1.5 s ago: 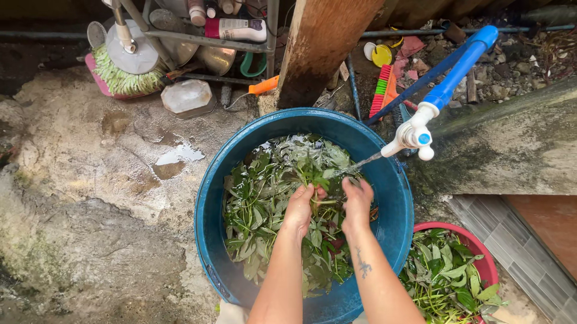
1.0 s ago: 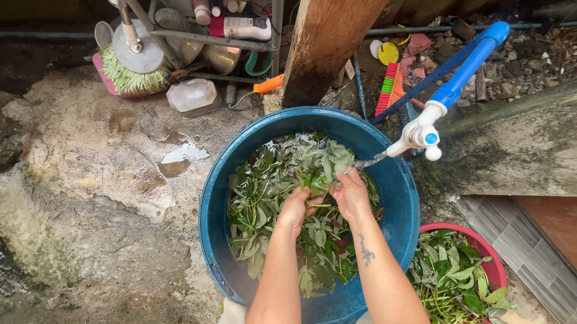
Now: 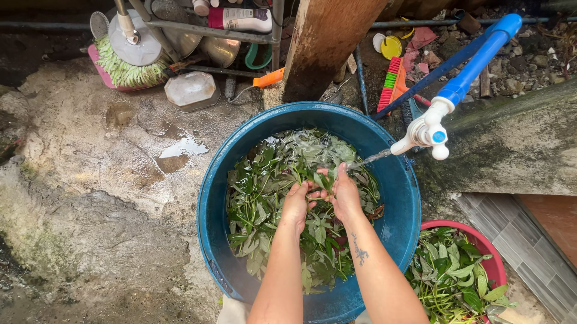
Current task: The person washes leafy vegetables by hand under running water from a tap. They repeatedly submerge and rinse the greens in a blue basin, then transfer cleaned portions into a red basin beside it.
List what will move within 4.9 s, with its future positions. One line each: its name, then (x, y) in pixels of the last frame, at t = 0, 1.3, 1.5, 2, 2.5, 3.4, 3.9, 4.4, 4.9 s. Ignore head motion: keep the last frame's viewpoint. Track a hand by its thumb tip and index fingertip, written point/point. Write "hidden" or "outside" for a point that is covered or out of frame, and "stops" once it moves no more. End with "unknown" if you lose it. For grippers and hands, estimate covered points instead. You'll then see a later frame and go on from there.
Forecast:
bunch of green leafy stems: (319, 178) (341, 159) (356, 157) (344, 170) (362, 169) (522, 323) hidden hidden hidden
left hand: (304, 183)/(313, 184) (329, 184)/(328, 191) (320, 179)/(316, 177) (289, 179)/(296, 171) (317, 221)/(319, 217) (425, 300)/(425, 295) (422, 308)/(422, 305) (358, 284)/(354, 278) (300, 231)/(303, 228)
right hand: (342, 164)/(320, 173) (336, 169)/(335, 164) (346, 168)/(351, 161) (346, 192)/(350, 175) (357, 187)/(359, 177) outside outside/(431, 323) (436, 285)/(436, 280) (342, 253)/(342, 240)

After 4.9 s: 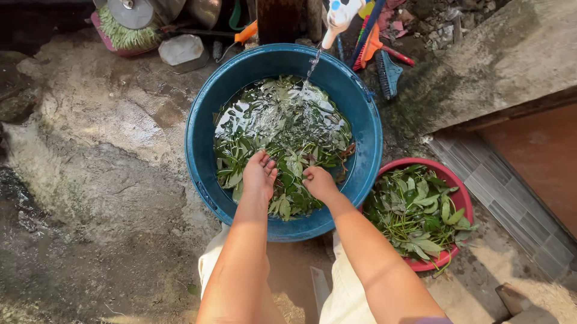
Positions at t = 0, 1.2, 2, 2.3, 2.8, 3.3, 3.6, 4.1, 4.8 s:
bunch of green leafy stems: hidden (290, 129) (295, 110) (297, 103) (293, 97) (294, 92) (288, 96) (276, 103) (278, 101)
left hand: (260, 153)/(264, 152) (280, 129)/(284, 129) (285, 110)/(282, 108) (293, 105)/(293, 103) (294, 99)/(288, 94) (290, 97)/(288, 94) (291, 99)/(289, 95) (280, 104)/(276, 99) (267, 100)/(268, 105)
right hand: (304, 182)/(305, 171) (287, 132)/(294, 119) (300, 108)/(310, 101) (303, 102)/(312, 96) (299, 100)/(307, 92) (299, 101)/(303, 95) (294, 105)/(297, 96) (290, 169)/(282, 165) (305, 112)/(306, 108)

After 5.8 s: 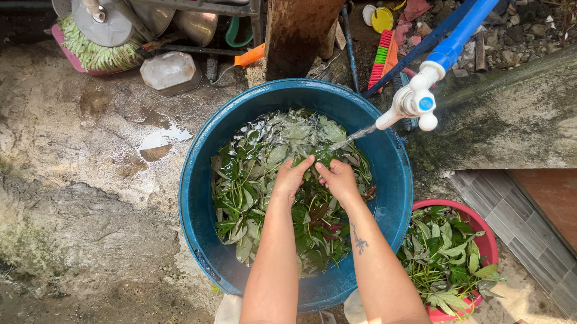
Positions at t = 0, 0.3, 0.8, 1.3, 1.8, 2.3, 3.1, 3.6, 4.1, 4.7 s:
bunch of green leafy stems: (316, 157) (314, 156) (318, 149) (308, 147) (304, 142) (303, 142) (282, 145) (292, 148) (276, 151) (276, 146)
left hand: (312, 158)/(312, 162) (307, 153)/(308, 158) (315, 168)/(316, 158) (308, 156)/(308, 155) (305, 151)/(304, 152) (305, 151)/(318, 148) (282, 152)/(294, 151) (306, 151)/(310, 150) (277, 147)/(289, 146) (280, 146)/(293, 150)
right hand: (318, 165)/(316, 169) (317, 166)/(314, 168) (319, 160)/(319, 156) (319, 159)/(322, 152) (313, 162)/(312, 166) (314, 165)/(311, 168) (337, 172)/(340, 170) (312, 168)/(311, 169) (317, 161)/(318, 168) (315, 162)/(316, 155)

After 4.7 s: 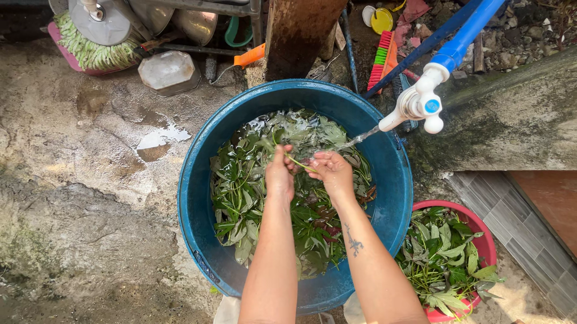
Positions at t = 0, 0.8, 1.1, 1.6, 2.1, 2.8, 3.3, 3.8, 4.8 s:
bunch of green leafy stems: (275, 147) (299, 147) (299, 148) (308, 151) (310, 154) (311, 150) (269, 146) (272, 147) (301, 151)
left hand: (279, 147)/(292, 150) (308, 152)/(313, 158) (305, 151)/(312, 158) (319, 162)/(320, 164) (325, 178)/(323, 171) (314, 162)/(318, 160) (272, 149)/(280, 159) (277, 153)/(282, 160) (309, 164)/(310, 159)
right hand: (314, 162)/(315, 155) (321, 166)/(319, 152) (319, 159)/(323, 155) (323, 157)/(321, 155) (320, 158)/(317, 161) (321, 157)/(326, 153) (294, 199)/(296, 188) (329, 165)/(323, 160) (328, 156)/(323, 155)

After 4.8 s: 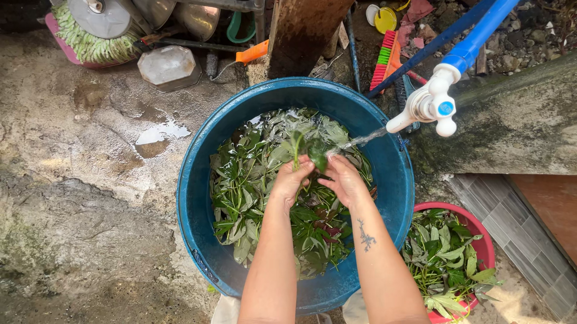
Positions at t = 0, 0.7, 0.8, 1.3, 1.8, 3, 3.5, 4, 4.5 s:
bunch of green leafy stems: (304, 150) (310, 157) (310, 155) (301, 149) (295, 142) (272, 144) (285, 147) (302, 144) (280, 141)
left hand: (312, 164)/(313, 159) (317, 171)/(316, 174) (318, 172)/(316, 174) (304, 155)/(307, 164) (299, 150)/(305, 149) (280, 151)/(278, 156) (297, 154)/(298, 153) (313, 154)/(315, 156) (290, 152)/(295, 152)
right hand: (331, 156)/(326, 155) (319, 164)/(321, 154) (320, 165)/(326, 148) (329, 152)/(334, 143) (311, 165)/(309, 166) (317, 176)/(324, 178) (317, 163)/(311, 154) (316, 161)/(317, 157) (315, 190)/(315, 181)

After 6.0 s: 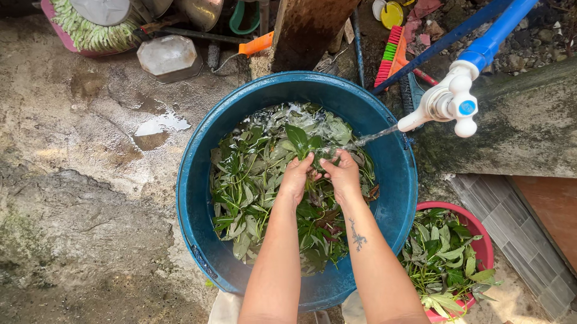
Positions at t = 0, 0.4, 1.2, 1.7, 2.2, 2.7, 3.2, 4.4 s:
bunch of green leafy stems: (305, 145) (306, 149) (314, 147) (299, 141) (309, 139) (329, 148) (348, 153) (473, 272)
left hand: (312, 154)/(315, 156) (321, 164)/(317, 161) (317, 159)/(320, 166) (303, 150)/(313, 149) (313, 149)/(324, 151) (326, 168)/(330, 166) (340, 180)/(330, 173) (414, 253)/(412, 250)
right hand: (322, 159)/(326, 151) (330, 149)/(326, 154) (320, 156)/(334, 138) (307, 168)/(310, 159) (326, 152)/(318, 161) (325, 156)/(324, 151) (341, 161)/(343, 155) (464, 281)/(484, 291)

